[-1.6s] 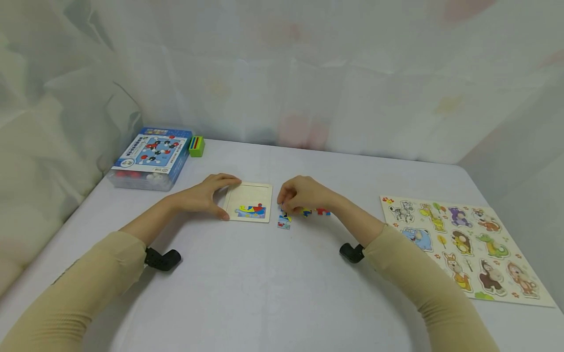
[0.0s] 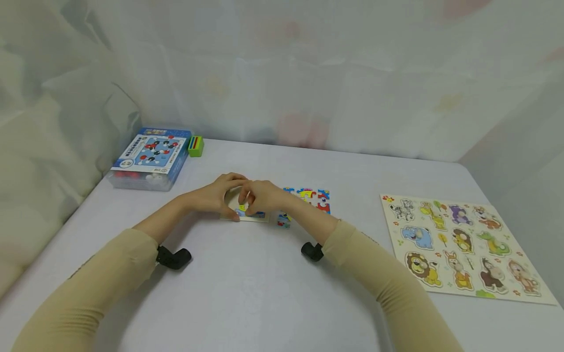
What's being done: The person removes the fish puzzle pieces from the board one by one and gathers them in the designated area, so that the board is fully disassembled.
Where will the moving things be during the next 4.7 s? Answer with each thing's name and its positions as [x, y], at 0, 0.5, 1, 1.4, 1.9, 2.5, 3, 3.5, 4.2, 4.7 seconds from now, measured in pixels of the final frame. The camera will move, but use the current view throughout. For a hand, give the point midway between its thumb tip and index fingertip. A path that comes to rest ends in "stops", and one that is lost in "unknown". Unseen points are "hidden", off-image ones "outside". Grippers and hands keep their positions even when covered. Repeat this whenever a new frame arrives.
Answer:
yellow and blue edge puzzle piece: [244, 210] [245, 210] [245, 210] [245, 210] [245, 210] [245, 211] [244, 210] [251, 203] [281, 203] [294, 213]
right hand: [237, 210] [237, 210] [237, 211] [237, 211] [237, 210] [237, 207] [237, 207] [245, 199] [275, 199] [290, 208]

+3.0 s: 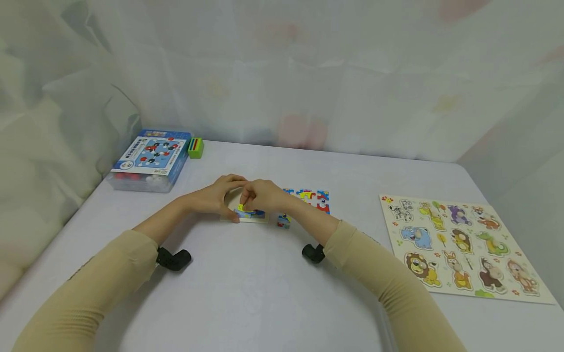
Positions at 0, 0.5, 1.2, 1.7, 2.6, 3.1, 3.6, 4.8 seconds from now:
yellow and blue edge puzzle piece: [244, 211] [250, 204] [281, 204] [293, 214] [302, 224] stops
right hand: [236, 208] [244, 200] [275, 200] [290, 209] [296, 220] [297, 221] [297, 217] [256, 207]

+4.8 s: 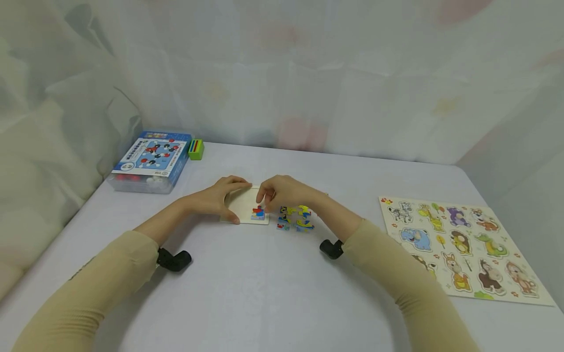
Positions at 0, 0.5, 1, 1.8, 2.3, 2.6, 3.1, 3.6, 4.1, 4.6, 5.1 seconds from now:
red and blue corner puzzle piece: [258, 212] [258, 212] [257, 212] [258, 211] [257, 211] [258, 211] [262, 209] [280, 208] [300, 208] [315, 214] [324, 221]
right hand: [256, 208] [250, 207] [249, 214] [251, 215] [252, 214] [250, 213] [254, 207] [272, 204] [294, 205] [309, 211] [317, 218]

